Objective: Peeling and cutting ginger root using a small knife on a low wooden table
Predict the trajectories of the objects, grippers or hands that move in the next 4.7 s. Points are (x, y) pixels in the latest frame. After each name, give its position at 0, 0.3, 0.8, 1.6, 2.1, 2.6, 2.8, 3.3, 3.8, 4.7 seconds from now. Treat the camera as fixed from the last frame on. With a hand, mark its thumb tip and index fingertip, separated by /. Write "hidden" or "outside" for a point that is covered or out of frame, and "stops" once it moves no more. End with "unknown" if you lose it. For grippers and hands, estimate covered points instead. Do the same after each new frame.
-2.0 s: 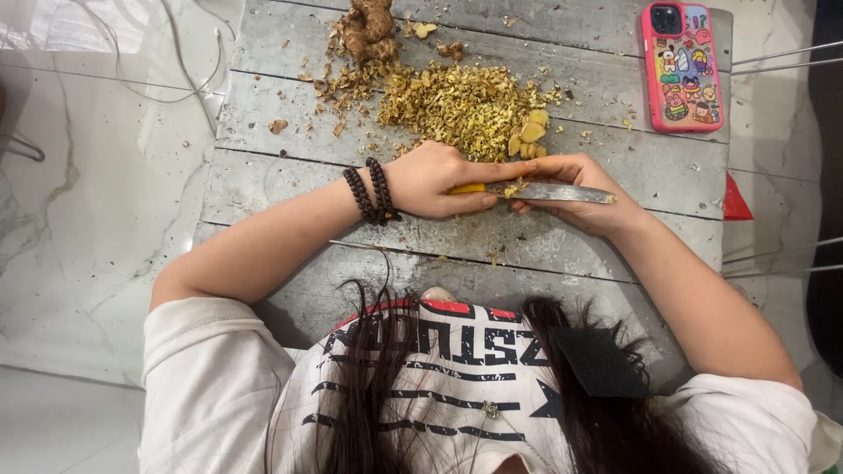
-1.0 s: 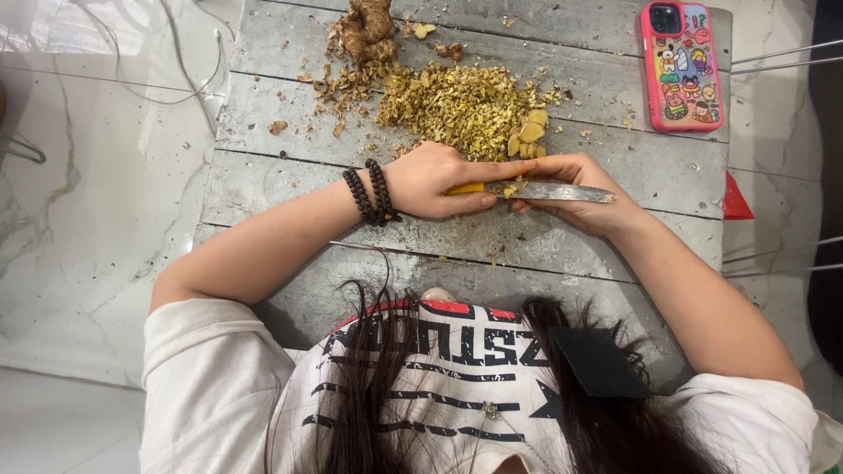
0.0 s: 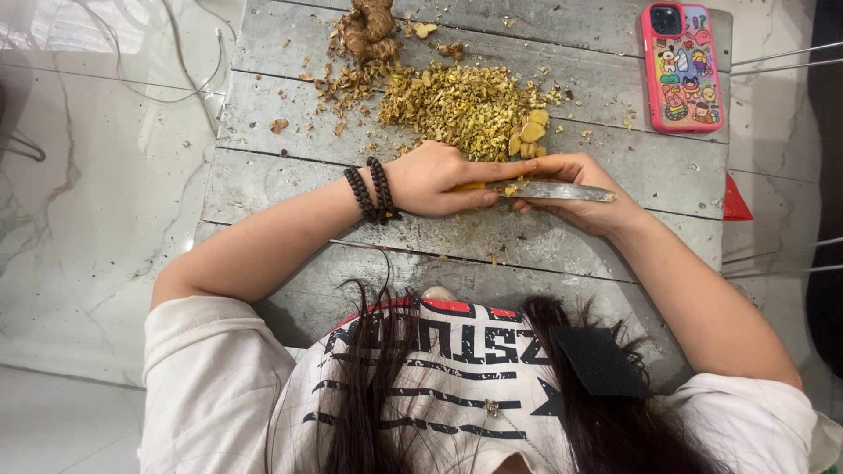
right hand: (526, 195)/(514, 170) (529, 197)/(516, 172) (528, 195)/(514, 172) (529, 191)/(521, 154) stops

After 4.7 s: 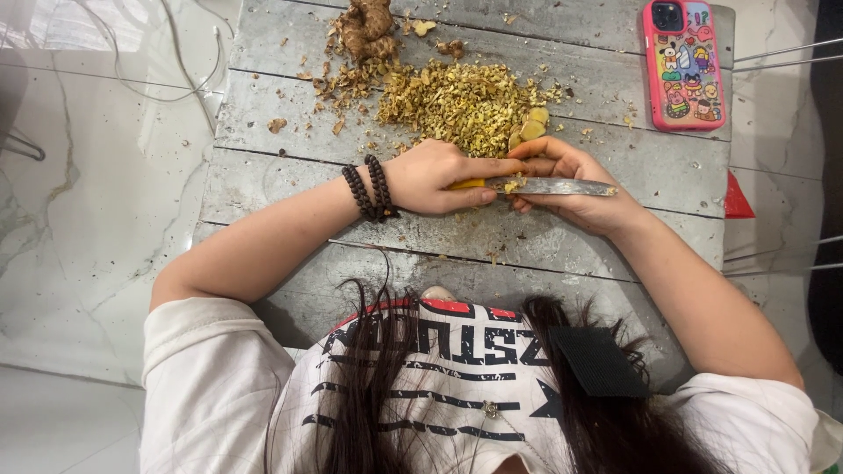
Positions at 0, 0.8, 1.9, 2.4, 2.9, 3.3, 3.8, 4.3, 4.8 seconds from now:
right hand: (526, 193)/(519, 154) (527, 193)/(519, 152) (539, 186)/(533, 161) (538, 188)/(534, 163) (535, 189)/(534, 166) (534, 190)/(534, 166) (535, 191)/(535, 166) (534, 190)/(533, 166) (529, 188)/(529, 168)

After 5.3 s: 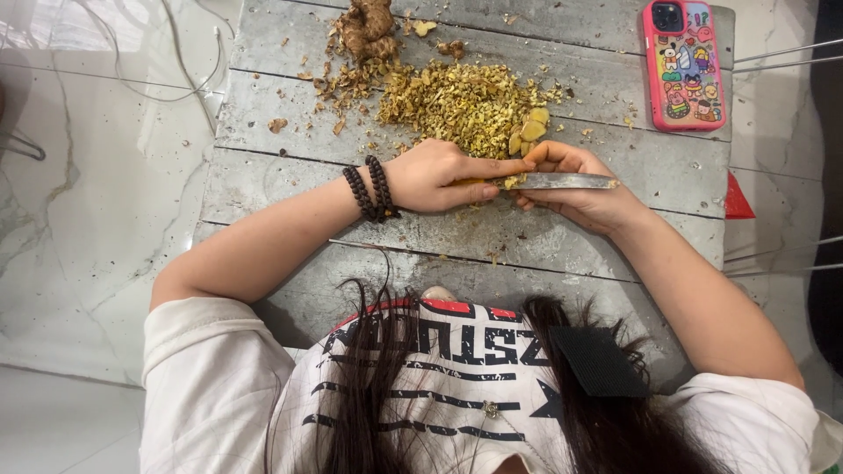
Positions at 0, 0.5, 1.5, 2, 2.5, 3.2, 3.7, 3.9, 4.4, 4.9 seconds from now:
right hand: (531, 190)/(529, 168) (527, 190)/(521, 155) stops

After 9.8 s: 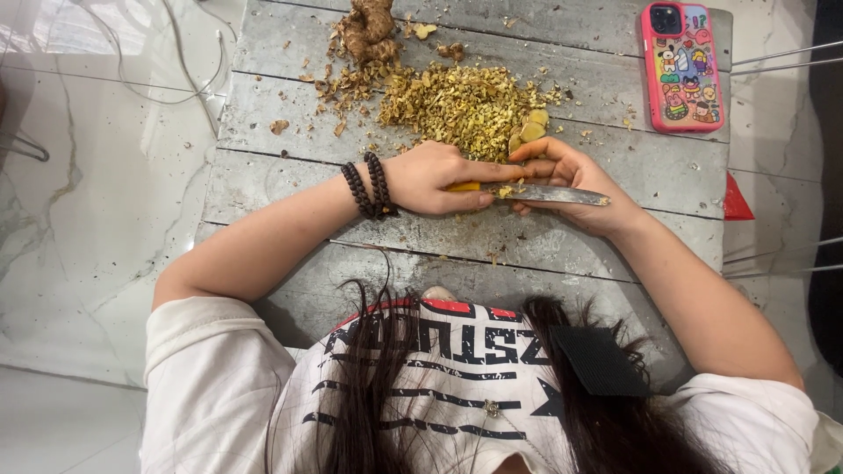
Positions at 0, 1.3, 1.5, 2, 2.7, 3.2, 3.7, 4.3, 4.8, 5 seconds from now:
small knife with yellow handle: (527, 192) (527, 194) (526, 194) (528, 189) (527, 191) (531, 185) (536, 184) stops
right hand: (526, 197)/(518, 155) (524, 197)/(518, 155) (525, 198)/(518, 157) (525, 197)/(517, 158) (538, 185)/(526, 169) (537, 186)/(529, 165) (537, 185)/(529, 167) (530, 192)/(526, 175) stops

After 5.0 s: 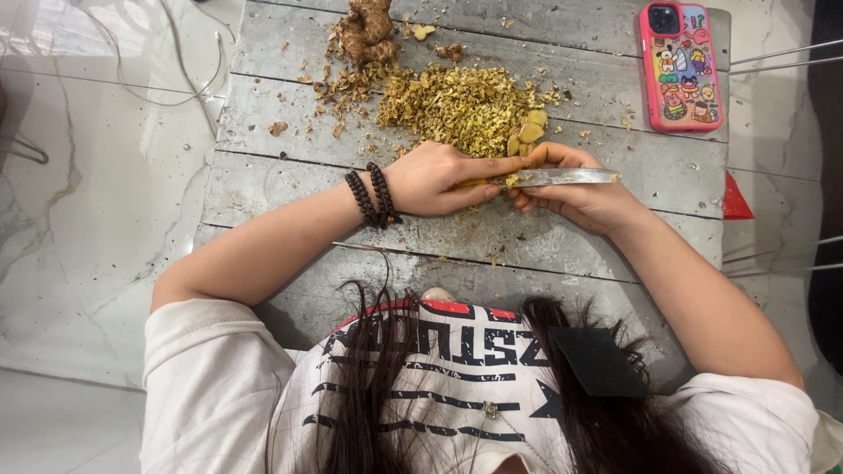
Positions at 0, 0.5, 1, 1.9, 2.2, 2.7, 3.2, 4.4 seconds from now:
small peeled ginger piece: (515, 190) (522, 170) stops

